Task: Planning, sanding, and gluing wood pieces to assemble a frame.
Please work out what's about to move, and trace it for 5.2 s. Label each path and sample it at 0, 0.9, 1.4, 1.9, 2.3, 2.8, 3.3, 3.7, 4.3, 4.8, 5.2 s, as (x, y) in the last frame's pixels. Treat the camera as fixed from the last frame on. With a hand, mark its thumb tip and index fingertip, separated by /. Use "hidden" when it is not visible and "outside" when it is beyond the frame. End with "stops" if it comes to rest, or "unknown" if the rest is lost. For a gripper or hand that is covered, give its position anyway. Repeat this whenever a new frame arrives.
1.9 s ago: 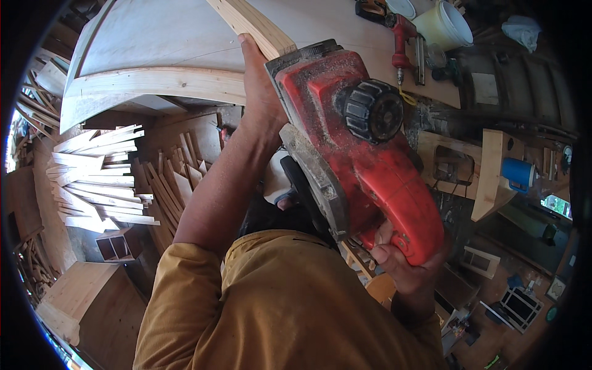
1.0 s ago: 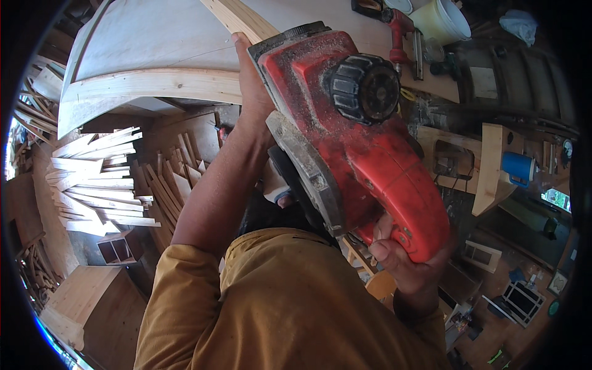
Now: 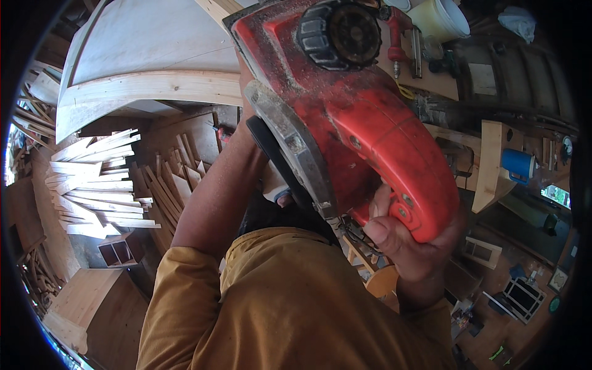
red electric hand planer: (338, 111) (444, 114) (409, 172) (364, 174) (356, 165) (358, 157) (363, 153) (360, 155) (353, 148) (349, 136) (344, 119)
pine plank with mitered ends: (218, 9) (231, 60) (256, 46) (255, 19) (253, 18) (251, 22) (252, 24) (248, 24) (247, 21) (236, 12) (228, 5)
left hand: (225, 46)/(282, 27) (236, 59)/(261, 64) (230, 41)/(273, 57) (232, 23)/(279, 43) (238, 28)/(288, 42) (236, 40)/(303, 26) (245, 38)/(309, 37) (241, 43)/(312, 35) (236, 46)/(305, 40) unknown
right hand: (367, 225)/(384, 187) (486, 188)/(493, 140) (430, 233)/(439, 202) (397, 268)/(406, 254) (384, 266)/(398, 241) (382, 259)/(395, 237) (383, 255)/(394, 237) (379, 257)/(391, 239) (376, 258)/(389, 238) (379, 251)/(393, 227) (378, 237)/(395, 215)

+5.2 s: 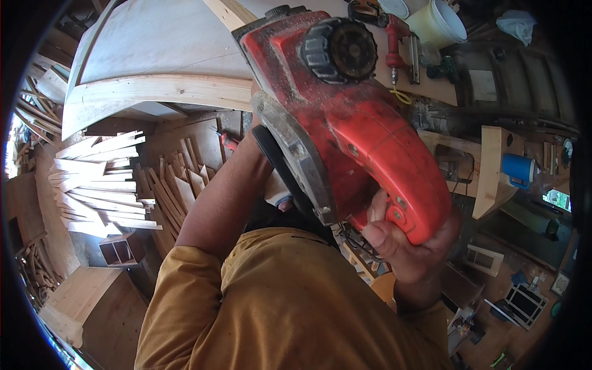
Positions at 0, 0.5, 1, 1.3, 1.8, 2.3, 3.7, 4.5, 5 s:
red electric hand planer: (338, 120) (334, 89) (454, 153) (443, 219) (410, 210) (364, 161) (357, 151) stops
pine plank with mitered ends: (229, 13) (243, 41) (257, 71) (217, 78) (238, 73) (200, 57) (319, 48) (303, 49) (303, 52)
left hand: (252, 54)/(304, 51) (254, 55)/(313, 46) (261, 73)/(279, 80) (186, 91)/(238, 76) (229, 82)/(250, 85) (189, 88)/(196, 91) (302, 118)/(311, 116) (257, 113)/(264, 115) (266, 110)/(271, 110)
right hand: (367, 228)/(384, 207) (363, 180)/(385, 121) (481, 206)/(486, 178) (458, 235)/(460, 227) (419, 207)/(420, 206) (361, 158)/(372, 151) (327, 67)/(321, 66) (312, 45)/(329, 38) (297, 93)/(305, 93)

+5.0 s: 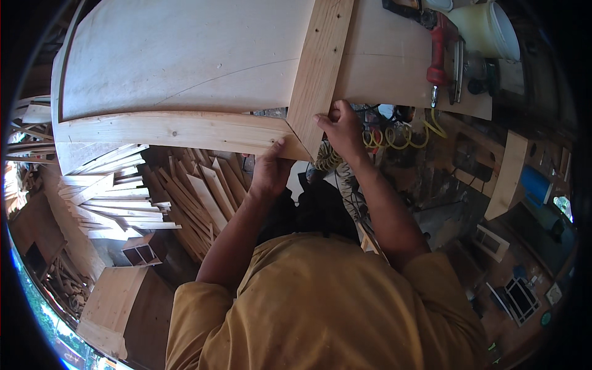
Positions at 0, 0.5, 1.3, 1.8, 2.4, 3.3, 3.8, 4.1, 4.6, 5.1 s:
pine plank with mitered ends: (322, 55) (323, 30) (324, 24) (334, 1) outside outside (332, 52) (331, 64) (335, 62) (334, 68)
left hand: (280, 138)/(285, 131) (279, 144)/(288, 137) (202, 115)/(187, 90) outside outside outside outside (271, 182)/(271, 183) (314, 148)/(308, 146) (312, 148)/(311, 145)
right hand: (317, 114)/(326, 111) (311, 124)/(316, 117) (303, 19)/outside outside (319, 1)/outside (315, 2)/outside outside outside outside outside

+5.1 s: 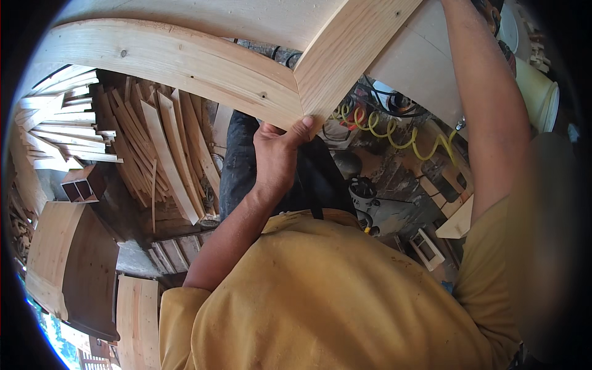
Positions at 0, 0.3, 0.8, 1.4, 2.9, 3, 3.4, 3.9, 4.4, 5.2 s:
pine plank with mitered ends: (365, 32) (363, 33) (362, 30) (363, 25) (369, 28) (368, 27) (378, 6) outside outside (392, 4)
left hand: (310, 118)/(306, 112) (310, 117)/(307, 112) (312, 138)/(313, 130) (315, 132)/(315, 129) (302, 95)/(288, 84) (302, 96)/(288, 84) (304, 120)/(300, 97) outside unknown

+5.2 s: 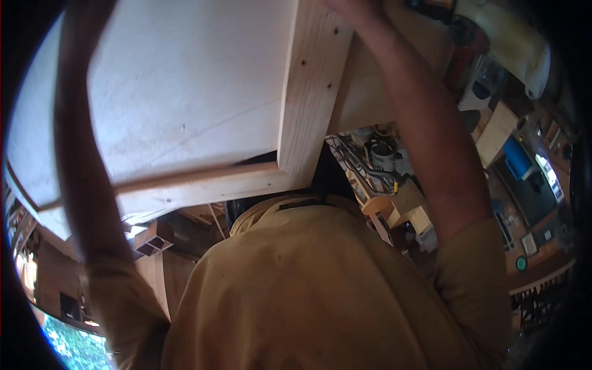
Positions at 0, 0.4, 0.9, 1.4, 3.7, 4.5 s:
pine plank with mitered ends: (319, 51) (306, 88) (313, 63) (302, 159) (281, 363) (307, 207)
right hand: outside outside outside outside (409, 263)/(387, 228) (357, 154)/(357, 147)

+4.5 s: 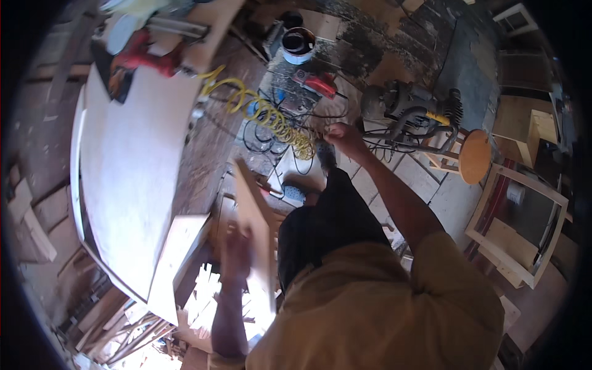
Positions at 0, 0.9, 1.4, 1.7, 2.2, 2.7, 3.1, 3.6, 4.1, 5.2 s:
red electric hand planer: (316, 83) (328, 110) (363, 154) (364, 172) (311, 238) (287, 204) (275, 201) (259, 226) (218, 249) (219, 241)
pine plank with mitered ends: (254, 231) (262, 277) (149, 195) (138, 209) (133, 218) (133, 218) (150, 210) (139, 230) (130, 270) (159, 307)
left hand: (236, 231)/(246, 226) (252, 254)/(246, 244) (153, 156)/(151, 174) (162, 144)/(150, 143) (297, 253)/(305, 225) (205, 164)/(166, 132) (192, 172)/(174, 142) (191, 200)/(174, 146) (177, 215)/(153, 185) (185, 238)/(174, 218)
right hand: (325, 138)/(328, 132) (332, 109)/(332, 107) (371, 142)/(370, 133) (386, 184)/(386, 162) (372, 257)/(353, 226) (344, 218)/(340, 192) (360, 207)/(344, 180) (335, 234)/(315, 213) (303, 243)/(275, 217) (289, 221)/(264, 205)

